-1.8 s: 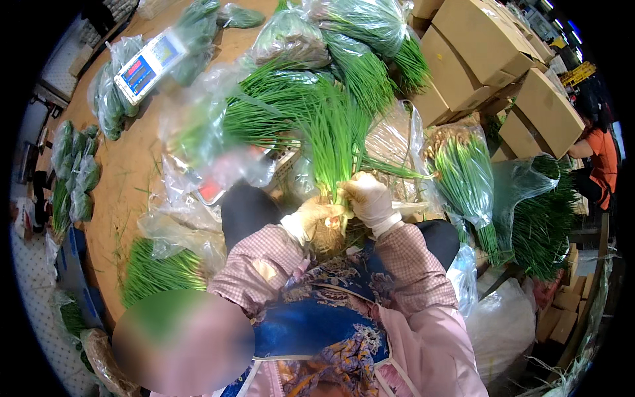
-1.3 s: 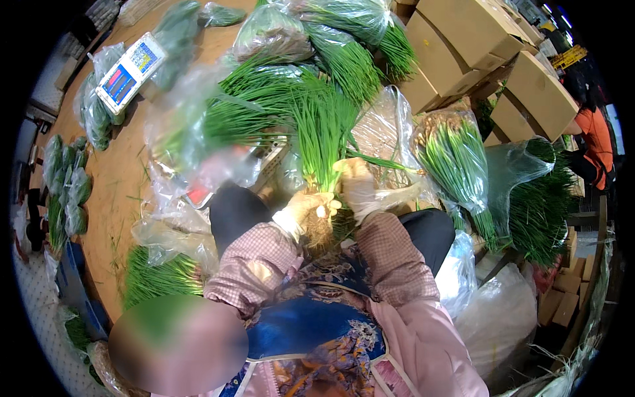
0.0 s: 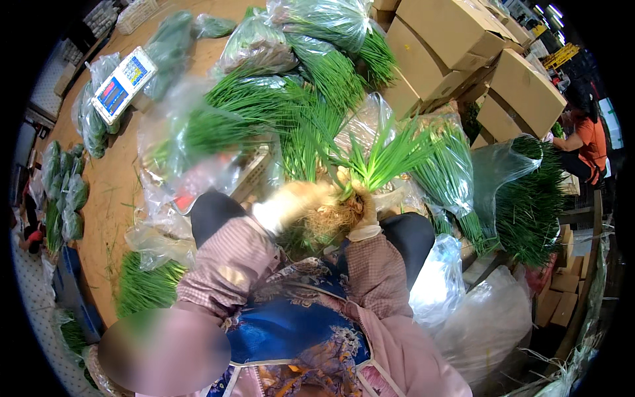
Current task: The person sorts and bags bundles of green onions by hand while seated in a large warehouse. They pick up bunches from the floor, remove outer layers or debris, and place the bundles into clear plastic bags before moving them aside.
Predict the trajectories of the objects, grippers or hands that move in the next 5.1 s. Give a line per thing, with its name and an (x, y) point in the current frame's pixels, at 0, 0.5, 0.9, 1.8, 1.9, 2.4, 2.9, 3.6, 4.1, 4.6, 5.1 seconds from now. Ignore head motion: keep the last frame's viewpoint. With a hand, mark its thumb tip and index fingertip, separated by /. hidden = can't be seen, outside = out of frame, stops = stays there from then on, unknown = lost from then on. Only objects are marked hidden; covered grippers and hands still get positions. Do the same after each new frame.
bunch of green onions: (372, 174) (357, 174) (367, 168) (323, 136) (314, 118) (233, 140) (234, 144) hidden hidden hidden hidden
open clear plastic bag of green onions: (179, 134) (179, 134) (179, 134) (179, 134) (179, 134) (163, 138) (167, 144) (191, 126) stops
left hand: (326, 190)/(323, 192) (330, 209)/(320, 205) (291, 205)/(287, 202) (233, 130)/(196, 106) (200, 130)/(170, 114) (180, 133)/(178, 128) (195, 120)/(177, 107) (276, 184)/(267, 147) (324, 234)/(318, 225) (373, 180)/(377, 186) (363, 187)/(364, 186)
right hand: (357, 184)/(344, 172) (337, 194)/(328, 190) (350, 186)/(336, 171) (303, 152)/(302, 140) (296, 132)/(292, 123) (199, 160)/(182, 160) (248, 160)/(240, 146) (404, 189)/(408, 184) (392, 179)/(394, 178) (370, 169)/(367, 172) (410, 174)/(411, 178)

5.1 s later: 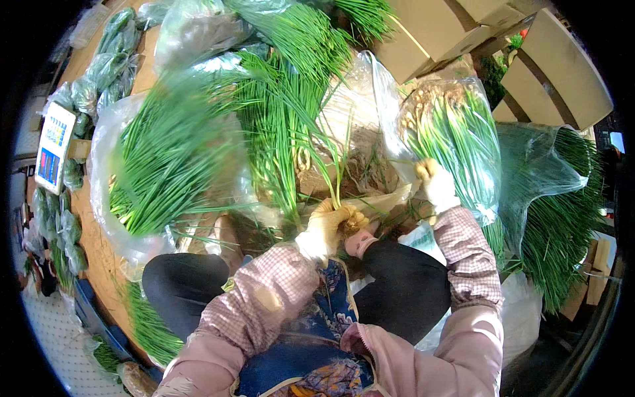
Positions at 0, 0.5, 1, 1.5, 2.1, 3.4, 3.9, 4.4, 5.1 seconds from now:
bunch of green onions: (329, 179) (215, 130) (235, 144) (254, 146) (215, 130) (250, 146) (230, 139) (252, 149) (231, 140)
left hand: (351, 207)/(353, 205) (212, 171)/(223, 156) (237, 168)/(252, 167) (285, 197)/(286, 193) (224, 148)/(235, 138) (259, 173)/(263, 167) (240, 159)/(244, 149) (259, 174)/(259, 164) (238, 162)/(237, 140)
right hand: (418, 171)/(420, 174) (358, 163)/(359, 159) (313, 140)/(309, 147) (264, 175)/(281, 181) (294, 218)/(305, 210) (316, 139)/(305, 145) (304, 150)/(307, 153) (315, 131)/(310, 138) (290, 162)/(309, 157)

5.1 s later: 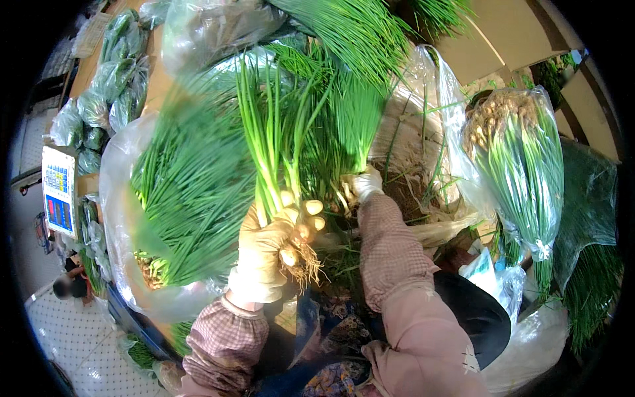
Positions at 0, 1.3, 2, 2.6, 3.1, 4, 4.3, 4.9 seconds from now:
bunch of green onions: (276, 169) (296, 273) (275, 330) (294, 327) (275, 373) (151, 167) (173, 185) hidden
open clear plastic bag of green onions: (137, 213) (137, 213) (137, 213) (137, 213) (137, 213) (131, 237) (133, 230) (136, 219)
left hand: (297, 224)/(291, 193) (301, 316)/(318, 273) (289, 358)/(330, 340) (302, 358)/(329, 359) (294, 390)/(309, 371) (106, 280)/(100, 275) (113, 278)/(91, 273) (276, 319)/(268, 289)
right hand: (343, 179)/(362, 170) (309, 319)/(319, 274) (387, 353)/(386, 328) (310, 381)/(262, 388) (287, 376)/(226, 373) (149, 191)/(144, 180) (138, 210)/(132, 193) (367, 217)/(375, 202)

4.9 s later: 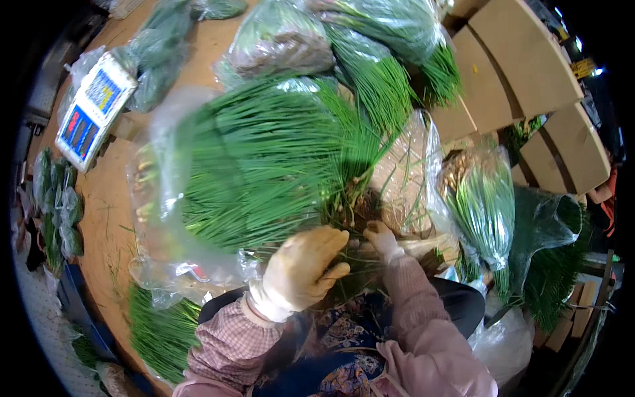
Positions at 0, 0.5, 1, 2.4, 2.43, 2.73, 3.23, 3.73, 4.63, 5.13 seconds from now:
bunch of green onions: hidden (371, 167) (370, 177) (267, 184) (268, 183) (265, 177) (280, 165) (289, 172) (321, 207) (322, 229)
left hand: (340, 267)/(341, 237) (339, 272)/(343, 236) (339, 277)/(340, 247) (312, 208)/(319, 194) (306, 207)/(312, 190) (292, 207)/(303, 187) (294, 202)/(300, 187) (312, 207)/(320, 190) (350, 239)/(354, 230) (350, 275)/(356, 242)
right hand: (366, 229)/(371, 220) (368, 191)/(372, 181) (364, 210)/(362, 207) (387, 206)/(391, 196) (388, 205)/(391, 198) (356, 207)/(365, 200) (328, 199)/(341, 197) (348, 200)/(361, 195) (387, 237)/(371, 229) (357, 274)/(370, 265)

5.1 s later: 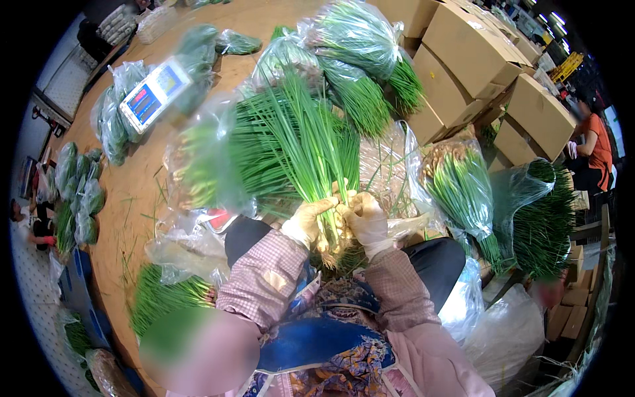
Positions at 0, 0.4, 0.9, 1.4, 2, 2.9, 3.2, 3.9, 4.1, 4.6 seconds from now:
bunch of green onions: (316, 174) (312, 176) (315, 176) (317, 178) (327, 177) (320, 183) (330, 173) (402, 175) (357, 135) (252, 142)
left hand: (334, 198)/(340, 182) (330, 203)/(337, 189) (337, 204)/(346, 186) (334, 203)/(345, 193) (348, 212)/(351, 193) (333, 202)/(341, 190) (340, 211)/(340, 203) (276, 137)/(235, 111) (237, 148)/(223, 136) (215, 135)/(195, 121)
right hand: (342, 207)/(353, 205) (339, 207)/(343, 202) (451, 207)/(467, 197) (341, 218)/(344, 218) (368, 214)/(367, 213) (338, 240)/(341, 233) (341, 256)/(348, 230) (391, 181)/(378, 161) (352, 141)/(343, 127) (221, 148)/(211, 136)

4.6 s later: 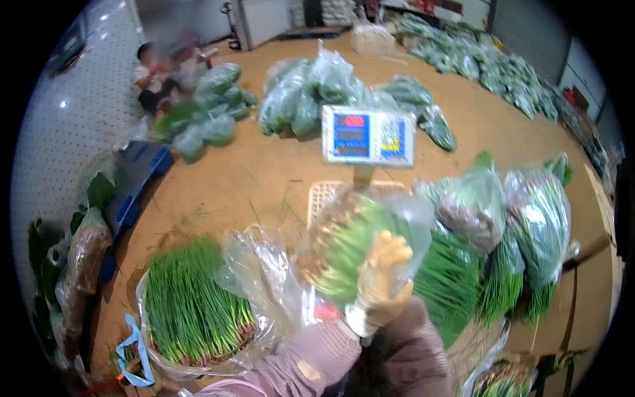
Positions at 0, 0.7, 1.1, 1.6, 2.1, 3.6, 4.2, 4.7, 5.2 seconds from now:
bunch of green onions: hidden (427, 344) (436, 360) (458, 356) (457, 374) (452, 384) (450, 378) (454, 376) (447, 372)
left hand: (405, 277)/(404, 252) (418, 395)/(435, 387) (423, 386)/(436, 383) (430, 379)/(430, 374) outside outside outside/(425, 395) outside/(419, 396) outside/(425, 389)
right hand: (376, 256)/(377, 236) (400, 357)/(412, 364) (422, 369)/(417, 364) (441, 375)/(435, 360) (432, 393)/(426, 385) outside outside (423, 394)/(422, 394) outside

